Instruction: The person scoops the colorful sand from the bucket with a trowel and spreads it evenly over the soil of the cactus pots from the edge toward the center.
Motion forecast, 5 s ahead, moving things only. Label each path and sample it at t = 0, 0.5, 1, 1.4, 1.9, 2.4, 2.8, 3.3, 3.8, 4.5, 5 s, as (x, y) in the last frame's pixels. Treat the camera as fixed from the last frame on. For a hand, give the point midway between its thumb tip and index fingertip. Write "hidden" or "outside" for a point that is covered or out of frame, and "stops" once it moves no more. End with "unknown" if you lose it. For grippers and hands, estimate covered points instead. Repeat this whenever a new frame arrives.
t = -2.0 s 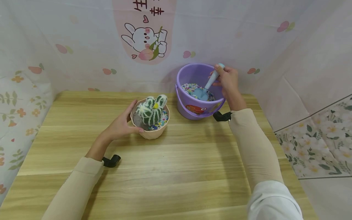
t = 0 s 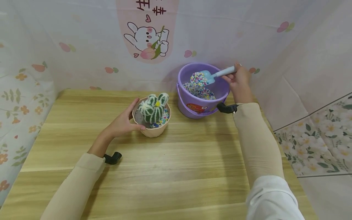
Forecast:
light blue plastic trowel: (213, 76) (216, 75) (214, 78) (211, 80) (207, 83) (204, 86) (202, 89) (202, 91) (200, 94) (196, 102) (194, 108)
right hand: (245, 64) (244, 63) (242, 65) (239, 68) (235, 70) (232, 73) (231, 76) (229, 78) (226, 81) (224, 88) (221, 95)

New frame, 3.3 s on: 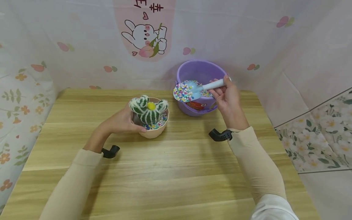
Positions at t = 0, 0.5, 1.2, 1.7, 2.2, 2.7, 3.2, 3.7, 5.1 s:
light blue plastic trowel: (201, 89) (199, 91) (195, 100) (193, 106) (191, 108) (190, 108) (189, 105) (188, 103) (186, 100)
right hand: (228, 75) (225, 78) (223, 86) (220, 93) (216, 96) (215, 95) (213, 89) (212, 87) (207, 82)

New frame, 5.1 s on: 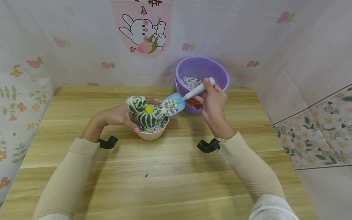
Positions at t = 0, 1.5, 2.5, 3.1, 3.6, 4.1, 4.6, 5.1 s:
light blue plastic trowel: (185, 98) (181, 91) (177, 88) (179, 87) (179, 86) (182, 83) (202, 71) (219, 68)
right hand: (206, 79) (200, 72) (193, 68) (196, 66) (196, 66) (200, 63) (228, 54) (247, 53)

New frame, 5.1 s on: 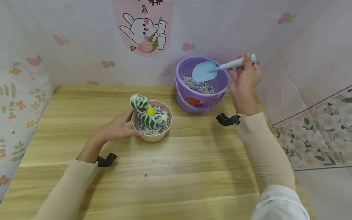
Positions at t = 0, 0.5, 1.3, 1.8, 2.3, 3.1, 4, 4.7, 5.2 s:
light blue plastic trowel: (220, 68) (219, 70) (214, 69) (207, 71) (204, 76) (209, 79) (208, 79) (209, 74) (211, 71)
right hand: (248, 53) (244, 55) (227, 54) (213, 56) (208, 59) (216, 58) (220, 58) (227, 54) (237, 54)

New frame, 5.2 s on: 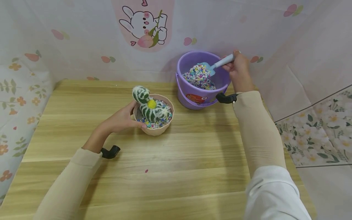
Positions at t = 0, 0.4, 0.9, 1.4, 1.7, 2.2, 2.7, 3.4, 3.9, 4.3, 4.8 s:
light blue plastic trowel: (213, 67) (217, 66) (218, 67) (215, 70) (210, 73) (206, 80) (202, 89) (196, 101) (193, 102) (192, 101) (190, 100)
beige pot with cactus: hidden (153, 113) (153, 112) (152, 113) (152, 113) (152, 113) (155, 115) (156, 120) stops
right hand: (240, 49) (249, 52) (247, 53) (243, 55) (238, 57) (233, 63) (229, 72) (221, 83) (217, 84) (215, 83) (213, 81)

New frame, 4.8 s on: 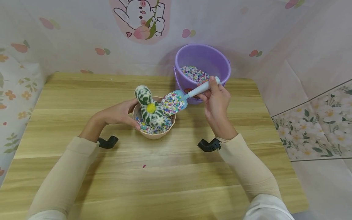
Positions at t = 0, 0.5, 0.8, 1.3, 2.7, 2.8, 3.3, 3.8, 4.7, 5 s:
light blue plastic trowel: (188, 96) (187, 94) (187, 93) (188, 92) (184, 86) (184, 86) (181, 84) (181, 83) (179, 81) (179, 79)
right hand: (212, 76) (210, 74) (209, 73) (209, 70) (205, 62) (204, 61) (199, 59) (199, 58) (195, 57) (194, 55)

